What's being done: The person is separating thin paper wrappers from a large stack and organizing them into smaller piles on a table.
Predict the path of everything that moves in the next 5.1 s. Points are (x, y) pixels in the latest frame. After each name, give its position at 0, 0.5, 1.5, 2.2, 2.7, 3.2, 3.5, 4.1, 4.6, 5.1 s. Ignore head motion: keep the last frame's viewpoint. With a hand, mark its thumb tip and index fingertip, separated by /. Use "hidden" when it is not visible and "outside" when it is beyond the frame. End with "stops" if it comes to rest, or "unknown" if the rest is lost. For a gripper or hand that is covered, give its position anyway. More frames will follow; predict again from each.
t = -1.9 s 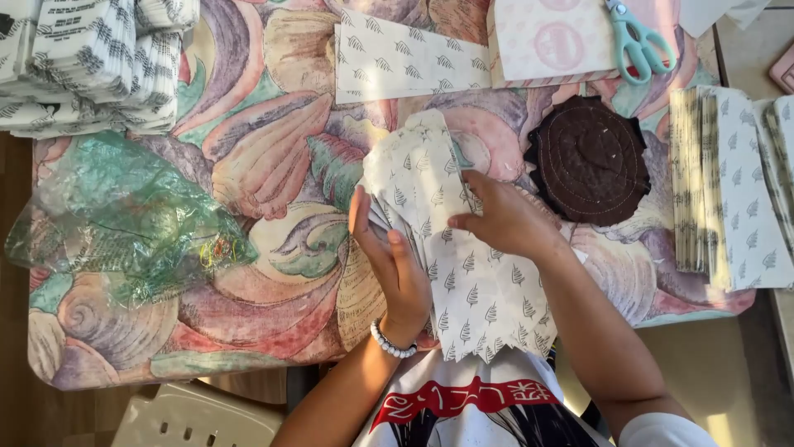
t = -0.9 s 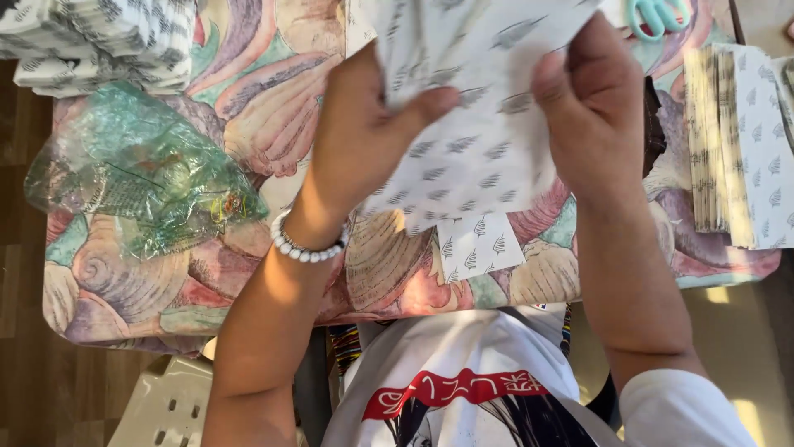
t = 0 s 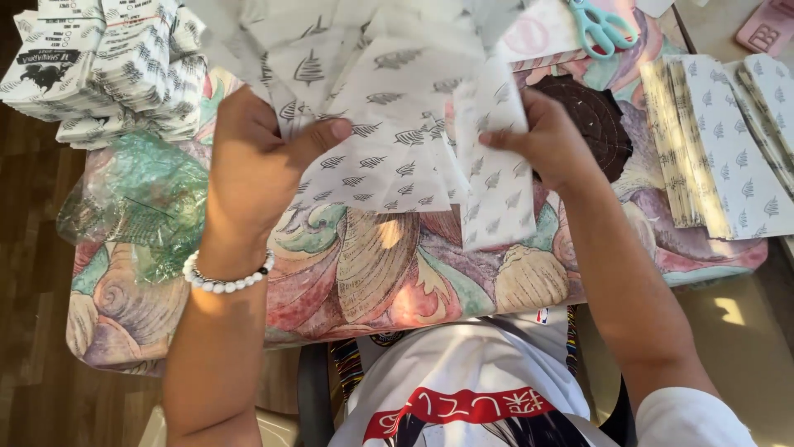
stack of leaf-print paper wrappers: (360, 87) (382, 66) (324, 167) (406, 235) (344, 139) (362, 99) (388, 75) (437, 69) (453, 61) (430, 95)
single leaf-print paper wrapper: (494, 149) (489, 94) (463, 170) (525, 182) (467, 197) (489, 214) (512, 61) hidden hidden hidden
left hand: (352, 121)/(257, 157) (339, 104)/(280, 151) (314, 140)/(318, 117) (418, 207)/(436, 177) (330, 143)/(346, 113) (342, 117)/(324, 62) (351, 90)/(315, 21) (450, 122)/(372, 1) (448, 123)/outside (468, 120)/(460, 31)
right hand: (479, 142)/(484, 110) (496, 23)/outside (490, 159)/(474, 132) (493, 158)/(469, 115) (480, 245)/(483, 196) (477, 213)/(470, 162) (496, 79)/(502, 46) (431, 116)/(440, 50) (431, 81)/outside (445, 130)/(489, 11)

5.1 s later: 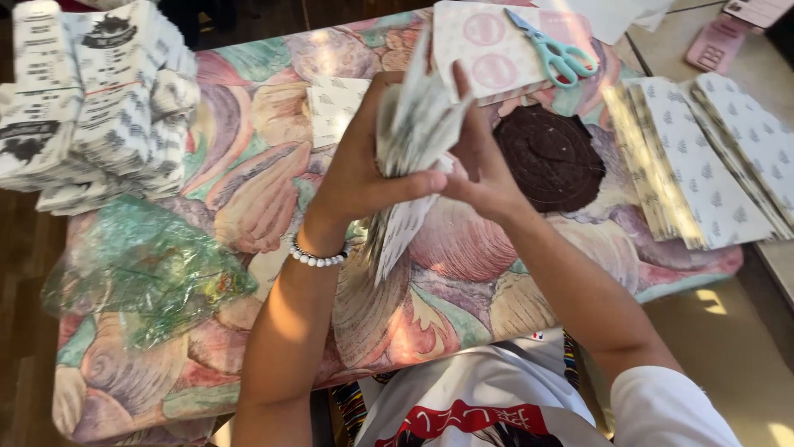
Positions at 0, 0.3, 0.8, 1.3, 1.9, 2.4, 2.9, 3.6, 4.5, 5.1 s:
stack of leaf-print paper wrappers: (409, 149) (394, 137) (399, 142) (422, 142) (425, 148) (423, 146) (417, 127) (443, 121) (414, 110) (420, 129)
left hand: (448, 173)/(432, 94) (434, 134)/(376, 53) (442, 172)/(429, 89) (431, 222)/(433, 71) (456, 174)/(440, 87) (452, 194)/(433, 105) (435, 185)/(394, 132) (452, 154)/(387, 92) (364, 130)/(376, 92) (356, 135)/(377, 106)
right hand: (427, 178)/(457, 67) (384, 209)/(437, 80) (397, 213)/(448, 77) (409, 201)/(452, 87) (410, 228)/(433, 106) (432, 196)/(421, 180) (432, 177)/(457, 97) (452, 156)/(448, 113) (451, 178)/(447, 120) (429, 178)/(426, 166)

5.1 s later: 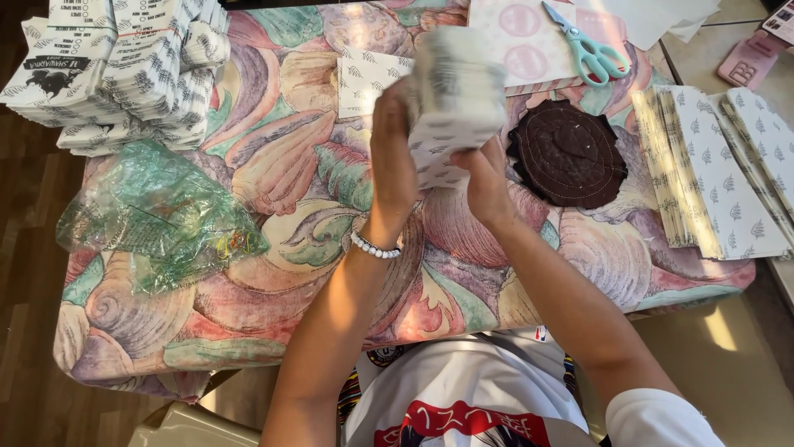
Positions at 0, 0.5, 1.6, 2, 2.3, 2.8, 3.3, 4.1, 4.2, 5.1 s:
stack of leaf-print paper wrappers: (453, 106) (454, 99) (444, 94) (437, 86) (436, 74) (429, 81) (421, 84) (444, 196) (444, 194) (428, 192)
left hand: (392, 100)/(413, 77) (388, 97)/(416, 75) (375, 101)/(405, 63) (426, 164)/(399, 76) (450, 167)/(409, 73) (446, 126)/(412, 113) (442, 139)/(418, 119) (399, 228)/(401, 150) (395, 232)/(401, 163) (364, 226)/(375, 174)
right hand: (454, 157)/(453, 146) (459, 155)/(450, 139) (443, 146)/(446, 104) (447, 130)/(435, 105) (454, 127)/(457, 85) (454, 139)/(456, 95) (451, 146)/(441, 117) (439, 179)/(427, 150) (461, 222)/(439, 136) (493, 230)/(456, 145)

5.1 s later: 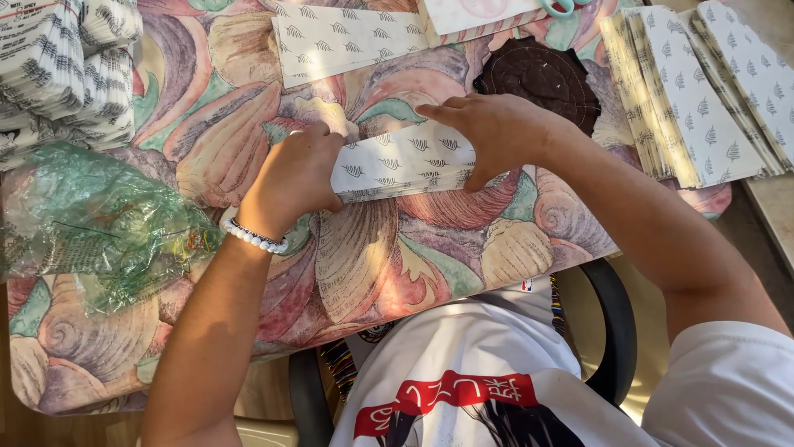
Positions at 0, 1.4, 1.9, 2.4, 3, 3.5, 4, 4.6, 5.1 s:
left hand: (334, 208)/(337, 149) (330, 218)/(331, 160) (339, 221)/(333, 168) (337, 222)/(337, 166) (347, 236)/(364, 201) (352, 240)/(376, 197) (344, 240)/(377, 197) (357, 220)/(358, 188) (354, 217)/(347, 165)
right hand: (471, 193)/(420, 105) (478, 194)/(418, 115) (456, 201)/(404, 107) (395, 207)/(382, 196) (431, 192)/(407, 181) (479, 197)/(428, 198) (491, 186)/(452, 182) (481, 197)/(464, 189) (475, 193)/(430, 184)

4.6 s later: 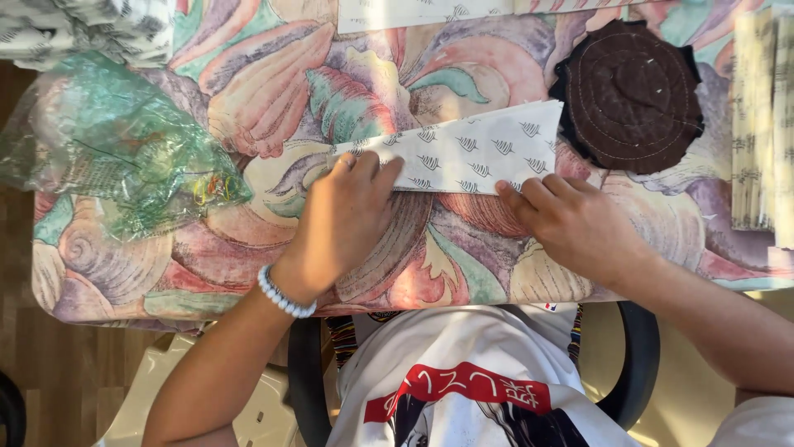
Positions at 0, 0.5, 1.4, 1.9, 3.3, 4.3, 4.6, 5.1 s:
green transparent plastic bag: (124, 145) (124, 145) (124, 145) (124, 145) (124, 145) (124, 183) (133, 190) (189, 224)
left hand: (387, 201)/(395, 166) (384, 196)/(389, 138) (399, 175)/(422, 127) (409, 182)/(415, 135) (8, 109)/outside (33, 149)/(52, 135) (101, 178)/(105, 155) (178, 215)/(185, 185)
right hand: (530, 206)/(513, 192) (526, 202)/(477, 181) (466, 196)/(453, 126) (472, 200)/(442, 112) (460, 207)/(430, 116) (454, 204)/(431, 104) stops

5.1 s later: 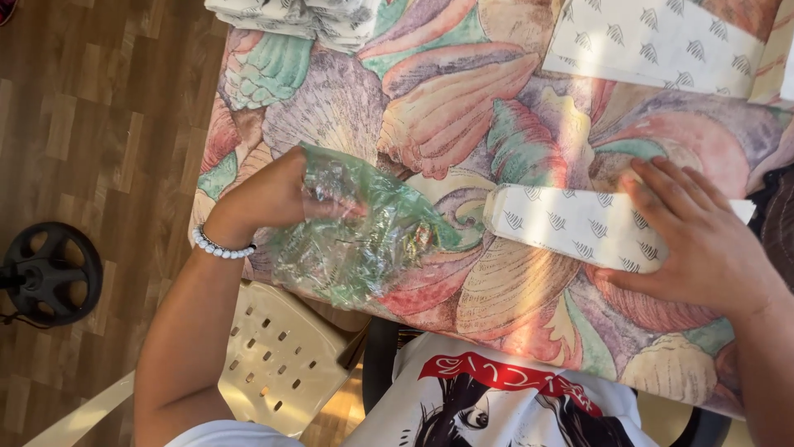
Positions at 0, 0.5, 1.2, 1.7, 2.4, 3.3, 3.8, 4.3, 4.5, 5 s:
stack of leaf-print paper wrappers: (602, 227) (624, 233) (624, 233) (624, 233) (624, 233) (624, 233) (624, 233) (604, 234) (609, 231) (742, 89)
green transparent plastic bag: (354, 227) (385, 226) (376, 236) (380, 225) (369, 226) (391, 227) stops
thin dark rubber band: hidden hidden hidden hidden (323, 163) (620, 386) (709, 351) hidden hidden hidden
left hand: (349, 218)/(352, 184) (353, 258)/(391, 207) (390, 241)/(393, 224) (390, 173)/(386, 172) (318, 167)/(318, 167) (598, 411)/(569, 396) (693, 358)/(720, 210) (527, 254)/(550, 196) (522, 250)/(559, 199) outside
right hand: (609, 282)/(626, 179) (477, 304)/(468, 269) (441, 285)/(440, 257) (441, 284)/(439, 254) (451, 291)/(440, 258) (693, 439)/(659, 409) (734, 361)/(696, 341) (623, 220)/(628, 211) (629, 222)/(632, 217) (758, 188)/outside

